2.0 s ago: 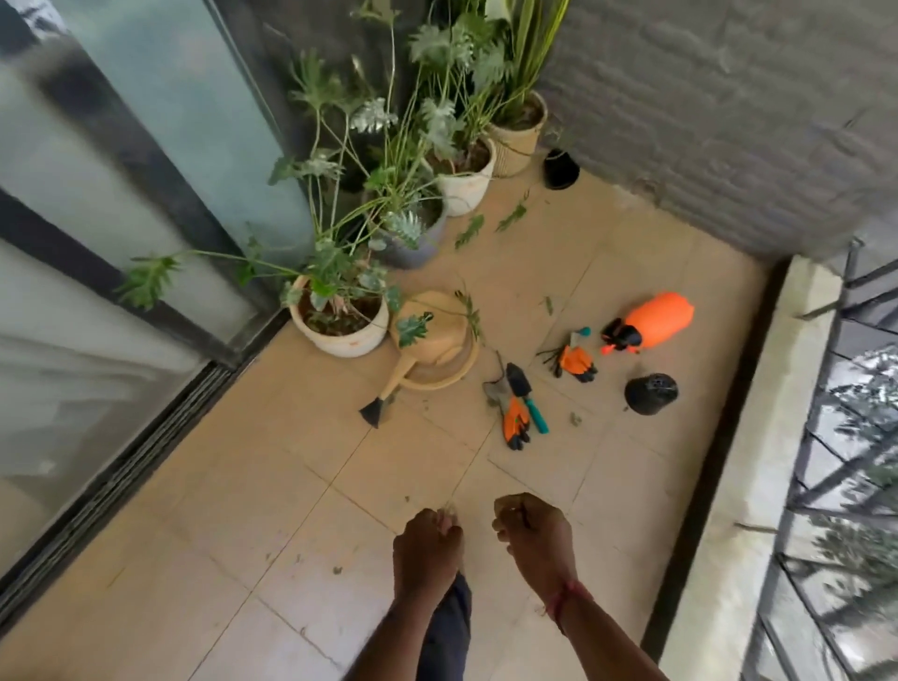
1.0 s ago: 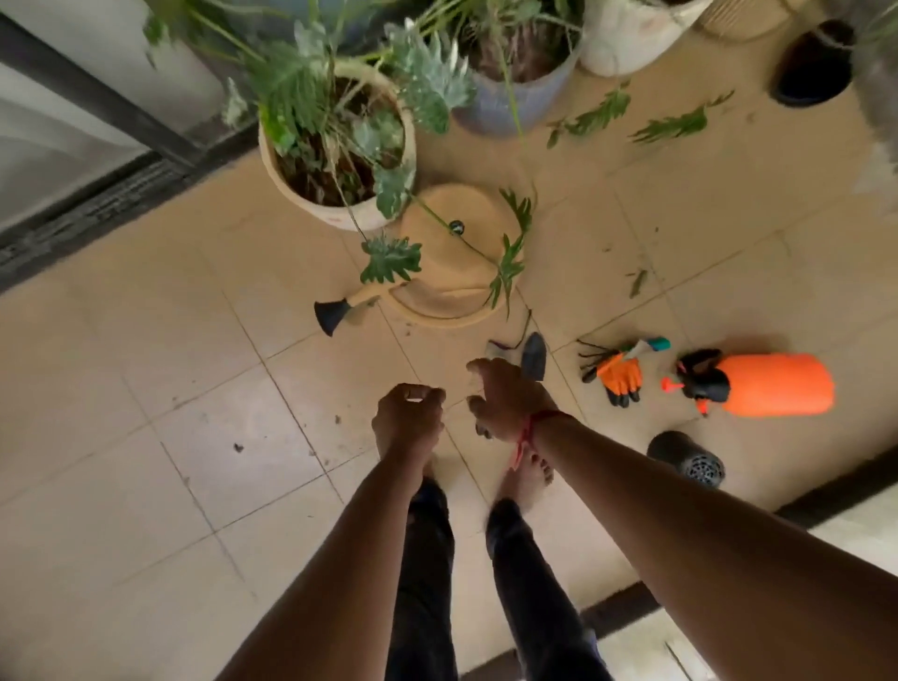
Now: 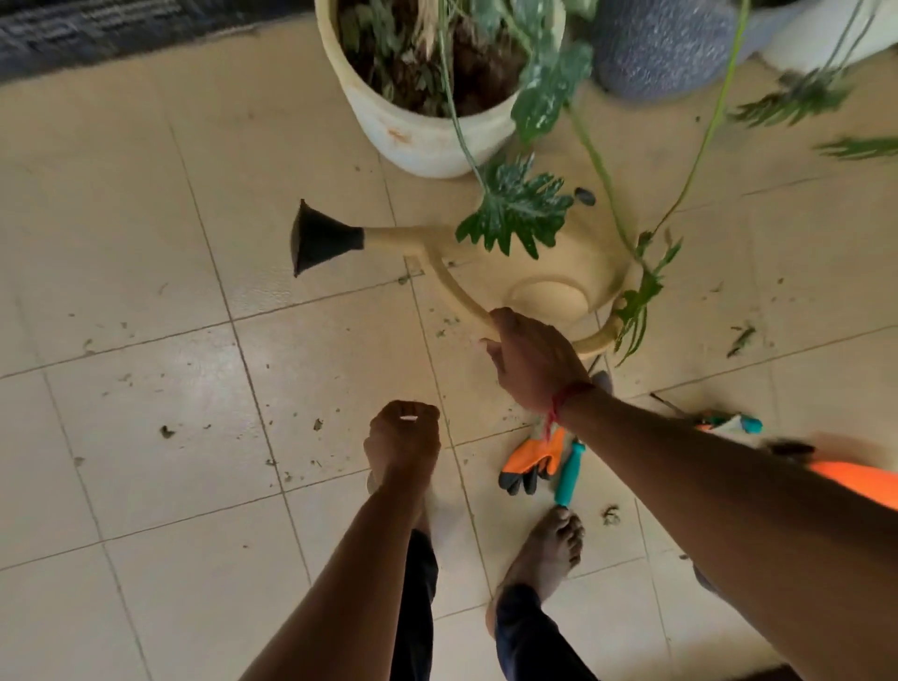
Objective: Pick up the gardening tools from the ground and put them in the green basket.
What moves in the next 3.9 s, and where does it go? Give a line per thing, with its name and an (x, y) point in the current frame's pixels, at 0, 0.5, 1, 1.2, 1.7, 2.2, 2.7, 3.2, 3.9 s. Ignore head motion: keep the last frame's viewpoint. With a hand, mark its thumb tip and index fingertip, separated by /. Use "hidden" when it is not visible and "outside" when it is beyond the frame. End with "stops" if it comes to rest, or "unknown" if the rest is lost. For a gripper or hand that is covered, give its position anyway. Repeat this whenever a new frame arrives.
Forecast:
beige watering can: (526, 267) (421, 491) hidden hidden hidden outside outside outside outside
left hand: (431, 403)/(429, 410) (347, 551)/(341, 563) unknown
right hand: (485, 341)/(491, 320) (467, 430)/(490, 433) outside unknown

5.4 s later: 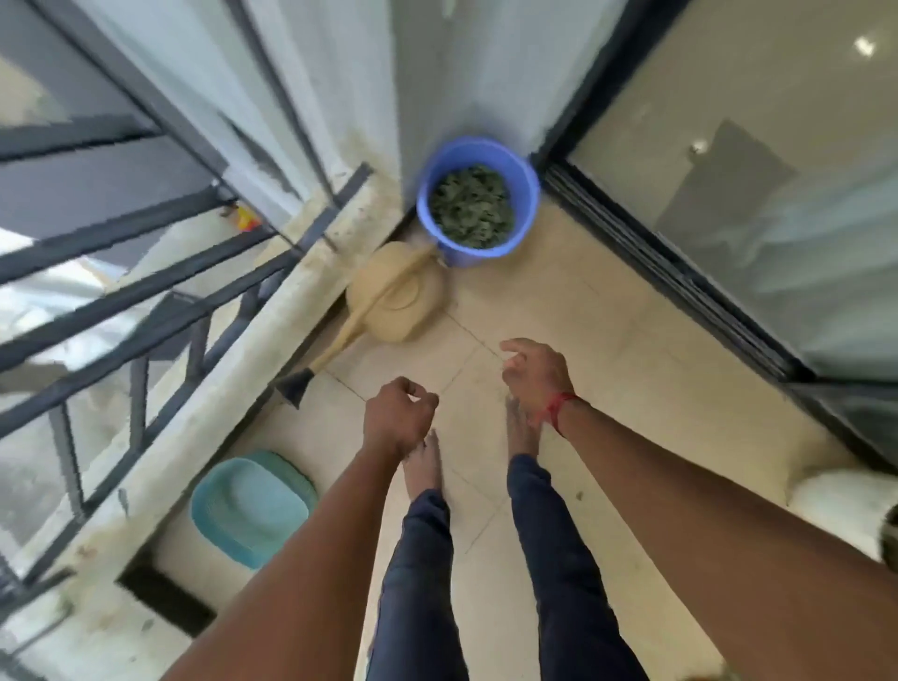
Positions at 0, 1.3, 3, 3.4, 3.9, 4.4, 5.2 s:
left hand: (435, 396)/(429, 402) outside outside outside outside outside outside
right hand: (515, 371)/(501, 347) outside outside outside outside outside outside

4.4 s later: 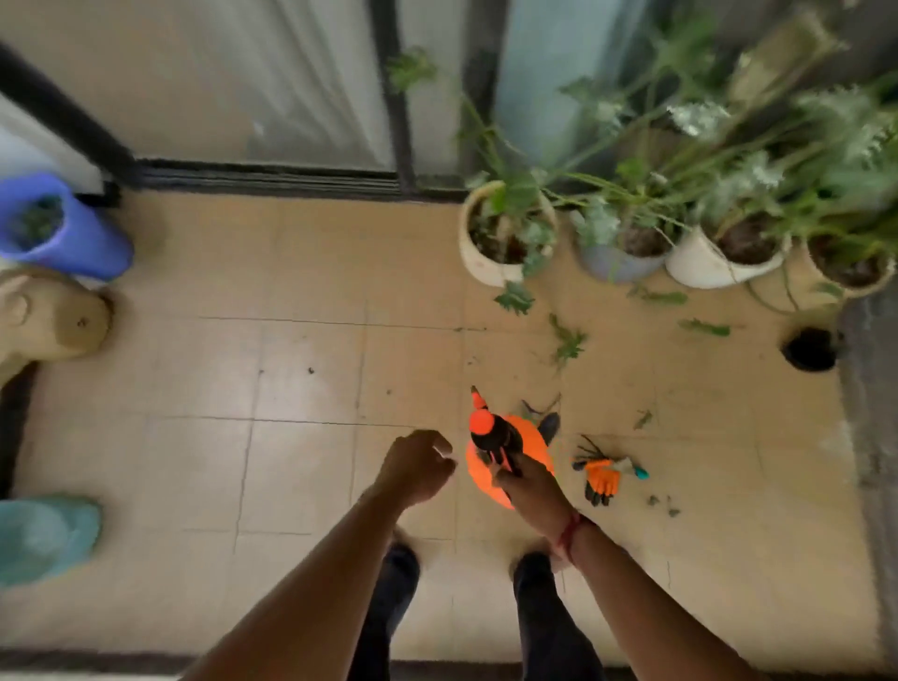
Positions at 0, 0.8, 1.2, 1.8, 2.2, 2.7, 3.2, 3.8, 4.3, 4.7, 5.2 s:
orange pump spray bottle: (505, 452) outside outside (8, 467) (7, 469) (19, 465) (27, 464) (27, 464) (27, 464) (27, 464) hidden
left hand: (451, 462)/(451, 454) outside outside outside outside outside outside outside outside/(28, 503) (233, 571)/(239, 603) (467, 512)/(462, 525)
right hand: (497, 471)/(484, 464) outside outside outside outside outside outside outside (140, 475)/(139, 453) (326, 583)/(335, 553) (491, 609)/(496, 577)

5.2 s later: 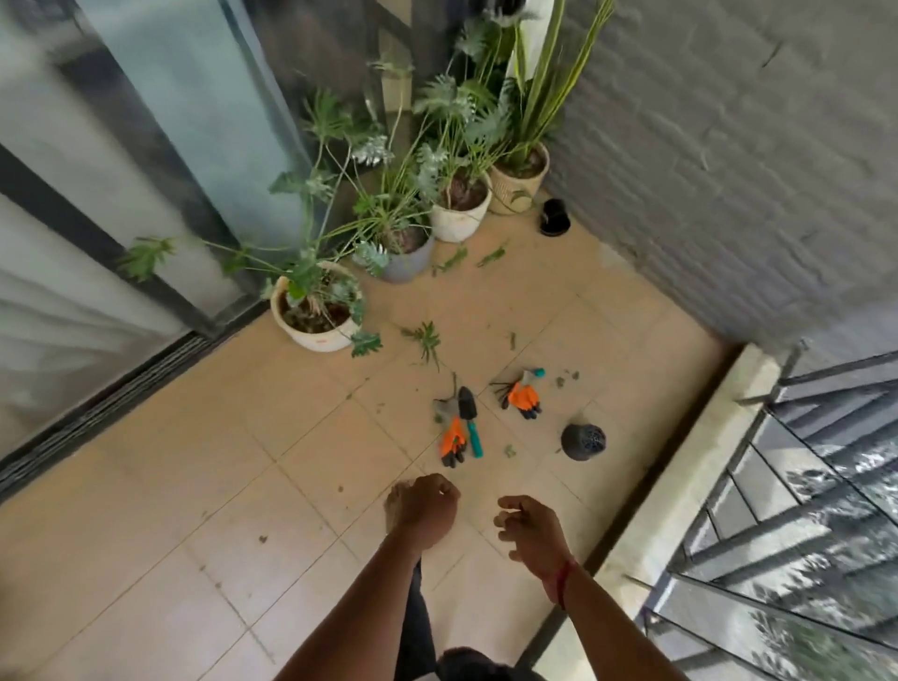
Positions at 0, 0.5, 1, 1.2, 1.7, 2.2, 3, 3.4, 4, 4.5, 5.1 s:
teal-handled trowel: (470, 418) (470, 418) (470, 418) (470, 418) (470, 418) (468, 415) (483, 412) (489, 394) (457, 429) (340, 528) outside
teal-handled three-prong hand rake: (519, 382) (519, 382) (519, 382) (519, 382) (519, 382) (521, 381) (531, 369) (513, 380) (472, 408) (358, 499) outside
left hand: (449, 495)/(454, 505) (482, 416)/(484, 422) (528, 412)/(528, 408) (530, 407)/(530, 401) (492, 416)/(492, 420) (484, 432)/(473, 433) (500, 422)/(491, 424) (504, 408)/(501, 402) (463, 434)/(472, 432) (353, 533)/(361, 521) outside
right hand: (510, 529)/(497, 510) (516, 431)/(506, 421) (544, 413)/(532, 409) (538, 409)/(529, 409) (521, 409)/(513, 410) (540, 372)/(534, 364) (548, 387)/(549, 380) (519, 406)/(515, 405) (490, 436)/(483, 438) (400, 521)/(386, 523) outside

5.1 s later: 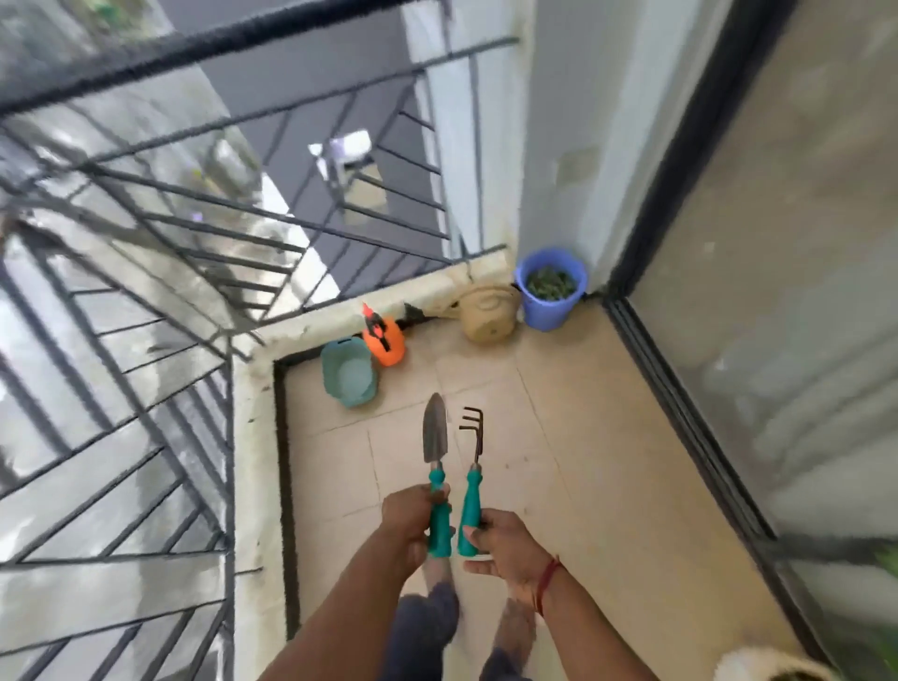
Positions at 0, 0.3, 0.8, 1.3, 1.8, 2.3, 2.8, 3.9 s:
teal-handled trowel: (436, 470) (333, 402) (283, 351) (306, 347) (333, 364) (344, 369) stops
teal-handled three-prong hand rake: (474, 475) (384, 383) (323, 334) (339, 350) (354, 366) (362, 372) stops
left hand: (450, 497)/(448, 493) (360, 415)/(354, 429) (301, 364)/(302, 380) (318, 363)/(320, 371) (342, 378)/(339, 383) (351, 381)/(349, 382) (338, 379)/(335, 378) (346, 372)/(354, 371)
right hand: (465, 531)/(457, 523) (386, 424)/(382, 420) (324, 356)/(329, 353) (343, 364)/(346, 362) (353, 381)/(356, 380) (357, 395)/(363, 391) (354, 371)/(353, 368) (395, 384)/(399, 377)

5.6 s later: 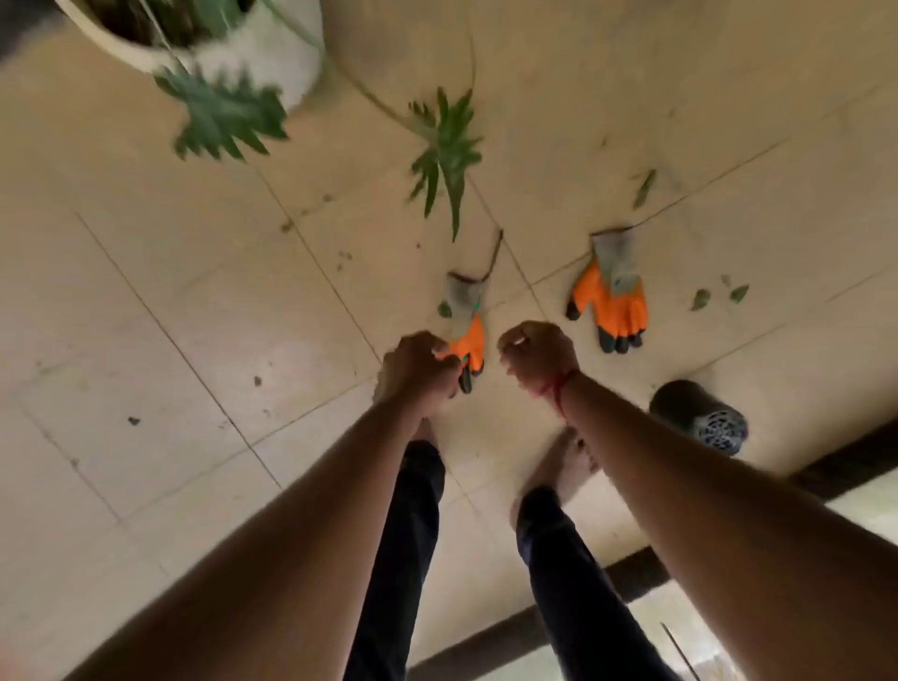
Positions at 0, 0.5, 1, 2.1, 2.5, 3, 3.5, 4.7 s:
teal-handled thin weeder: (490, 267) (490, 267) (484, 284) hidden hidden hidden hidden outside
orange and grey gardening glove: (466, 334) (468, 326) (443, 328) (412, 327) (412, 327) hidden hidden hidden
left hand: (455, 362)/(454, 351) (489, 332)/(446, 318) (434, 317)/(430, 316) (229, 584)/(248, 557) unknown

